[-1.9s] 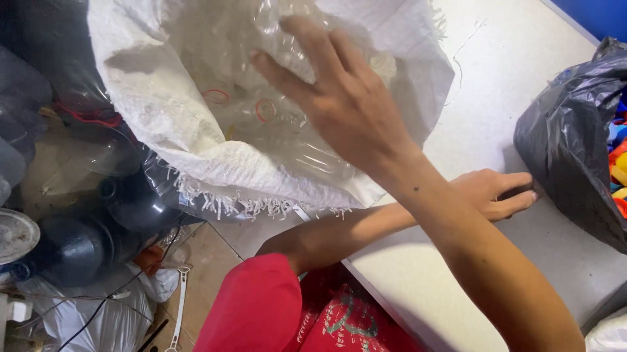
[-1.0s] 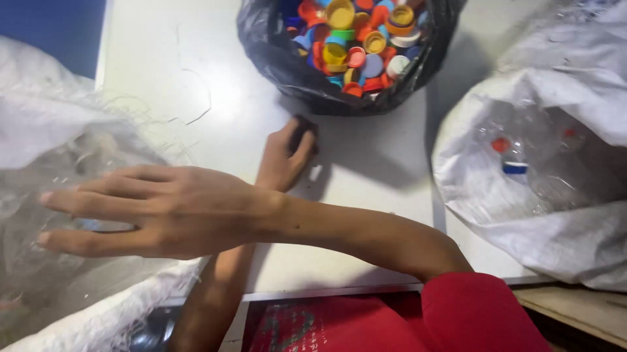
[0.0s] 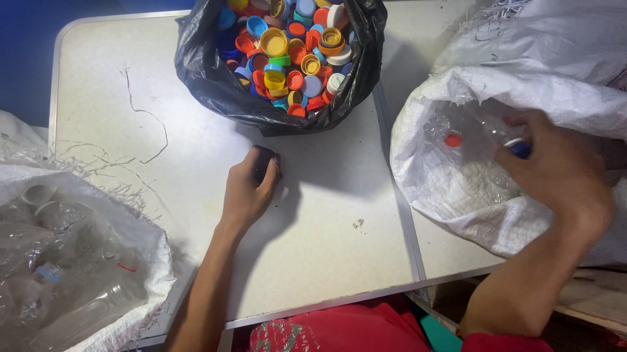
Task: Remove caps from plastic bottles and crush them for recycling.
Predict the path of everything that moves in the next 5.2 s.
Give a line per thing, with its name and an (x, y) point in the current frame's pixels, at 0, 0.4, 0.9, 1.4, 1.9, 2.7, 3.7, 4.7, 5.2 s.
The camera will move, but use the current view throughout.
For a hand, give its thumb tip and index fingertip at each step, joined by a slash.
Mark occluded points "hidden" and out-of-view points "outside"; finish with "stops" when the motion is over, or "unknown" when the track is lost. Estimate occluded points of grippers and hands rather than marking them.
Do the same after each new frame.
clear bottle with white neck ring: (495, 174) (415, 167) (314, 195) (311, 208) (294, 191) (297, 193) (303, 197) (306, 152) (319, 148)
blue bottle cap: (519, 148) (494, 143) (348, 168) (411, 154) (302, 52) hidden hidden hidden hidden
left hand: (277, 159)/(274, 161) (315, 190)/(286, 155) (325, 208)/(308, 162) (315, 213)/(339, 202) (304, 190)/(312, 180) (294, 182)/(285, 159) (288, 169)/(288, 156) (297, 166)/(294, 158) (282, 165)/(281, 159)
right hand: (489, 157)/(515, 131) (472, 133)/(485, 126) (320, 173)/(352, 172) (376, 169)/(392, 137) (336, 105)/(371, 43) (305, 183)/(302, 169) (300, 173)/(297, 156) (330, 152)/(343, 141) (339, 154)/(351, 133)

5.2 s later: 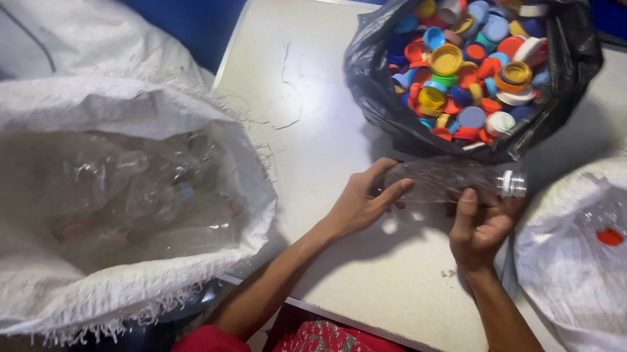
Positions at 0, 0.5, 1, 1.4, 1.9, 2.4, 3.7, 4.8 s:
clear bottle with white neck ring: (449, 183) (435, 186) (317, 183) (216, 182) hidden hidden hidden hidden
clear bottle with red neck ring: (605, 215) (605, 215) (605, 215) (605, 215) (605, 215) (605, 215) (605, 219) (419, 206)
red bottle cap: (609, 237) (609, 237) (609, 237) (609, 237) (609, 237) (609, 237) hidden (468, 193)
left hand: (403, 183)/(401, 176) (392, 178)/(390, 185) (352, 147)/(376, 154) (359, 146)/(374, 165) (368, 149)/(379, 168) (397, 169)/(391, 177) (391, 175)/(392, 160) (421, 219)/(418, 193)
right hand: (462, 196)/(485, 180) (473, 194)/(496, 168) unknown

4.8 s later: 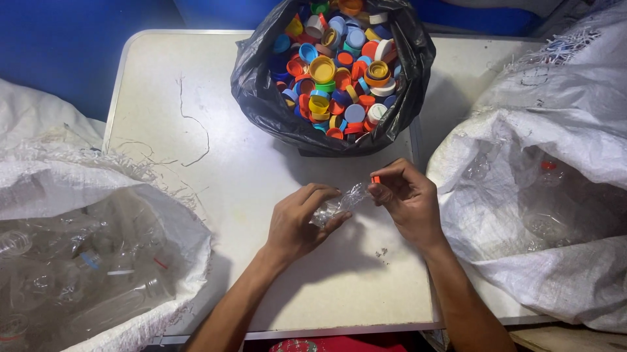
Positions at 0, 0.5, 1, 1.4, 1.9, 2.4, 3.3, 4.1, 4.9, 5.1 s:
clear bottle with red neck ring: (341, 203) (345, 196) (330, 182) (331, 181) (334, 188) (349, 210) (361, 232) (348, 246) (356, 268) (358, 260)
red bottle cap: (376, 180) (412, 171) (421, 167) (466, 251) hidden hidden hidden hidden hidden hidden
left hand: (346, 215)/(336, 192) (314, 187)/(340, 208) (322, 190)/(331, 191) (323, 191)/(333, 191) (322, 191)/(330, 198) (353, 232)/(353, 234) (371, 256)/(352, 231) (351, 257)/(353, 247) (374, 239)/(360, 250) (366, 241)/(360, 242)
right hand: (372, 190)/(373, 179) (407, 173)/(398, 168) (427, 175)/(430, 169) (383, 183)/(404, 159) (351, 191)/(377, 151) (379, 176)/(349, 193) (378, 192)/(388, 214) (329, 266)/(322, 255) (340, 260)/(353, 271) (338, 255)/(356, 266)

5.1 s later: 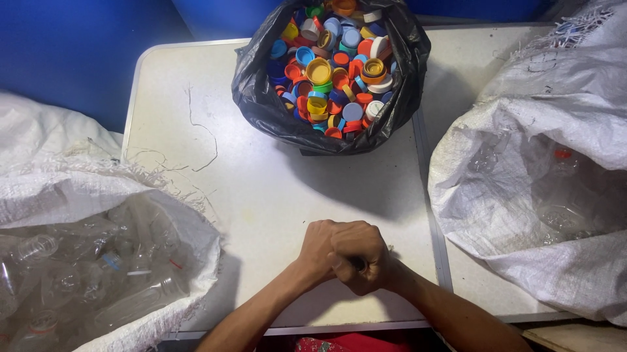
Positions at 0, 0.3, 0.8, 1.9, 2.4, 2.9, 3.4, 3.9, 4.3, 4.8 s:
clear bottle with red neck ring: (357, 262) (356, 262) (360, 268) (356, 227) (390, 181) (273, 208) (168, 233) stops
left hand: (366, 244)/(361, 245) (369, 245)/(368, 231) (358, 247)/(348, 247) (345, 248)/(349, 222) (345, 226)/(333, 186) (350, 217)/(343, 185) (341, 218)/(338, 189) (348, 232)/(349, 206) (344, 221)/(342, 199) (345, 217)/(340, 201)
right hand: (333, 257)/(352, 268) (331, 264)/(339, 267) (332, 267)/(357, 277) (344, 239)/(342, 209) (418, 177)/(432, 163) unknown

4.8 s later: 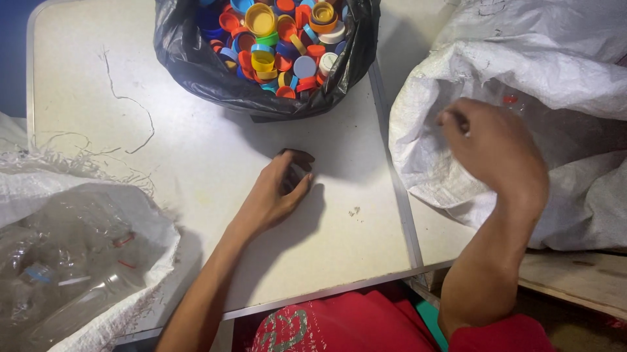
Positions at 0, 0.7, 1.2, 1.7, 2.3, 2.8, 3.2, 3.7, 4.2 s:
clear bottle with red neck ring: hidden hidden (576, 117) (466, 171) (290, 231) (280, 240) (279, 232) (290, 194) (254, 197)
red bottle cap: hidden hidden (560, 130) (465, 149) (302, 180) (307, 185) (417, 151) hidden hidden
left hand: (310, 182)/(303, 165) (311, 182)/(309, 169) (307, 184)/(307, 170) (297, 172)/(311, 176) (293, 220)/(319, 203) (280, 209)/(312, 229) (265, 201)/(325, 207) (276, 172)/(305, 147) (232, 176)/(257, 152)
right hand: (430, 134)/(426, 134) (505, 94)/(516, 94) (561, 139)/(556, 142) (506, 171)/(511, 155) (295, 190)/(307, 175) (300, 192)/(313, 185) (372, 167)/(394, 128) (306, 119)/(325, 70) (276, 214)/(269, 200)

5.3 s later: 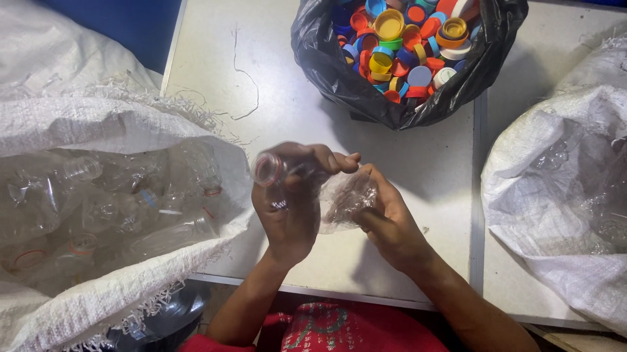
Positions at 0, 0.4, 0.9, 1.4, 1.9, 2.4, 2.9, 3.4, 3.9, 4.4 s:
clear bottle with red neck ring: (318, 191) (301, 189) (365, 247) (356, 182) (343, 166) (343, 243) (339, 205) (356, 208) (382, 257) (344, 194)
left hand: (292, 178)/(311, 158) (237, 162)/(273, 140) (361, 288)/(367, 266) (382, 160)/(372, 180) (336, 127)/(345, 136) (351, 215)/(348, 242) (327, 178)/(331, 165) (354, 232)/(355, 211) (385, 319)/(389, 303) (317, 237)/(330, 228)
right hand: (351, 207)/(346, 168) (349, 228)/(351, 202) (374, 281)/(337, 236) (332, 226)/(341, 219) (342, 201)/(347, 176) (347, 301)/(348, 293) (347, 235)/(363, 222) (364, 174)/(378, 179) (332, 211)/(357, 220) (359, 188)/(342, 159)

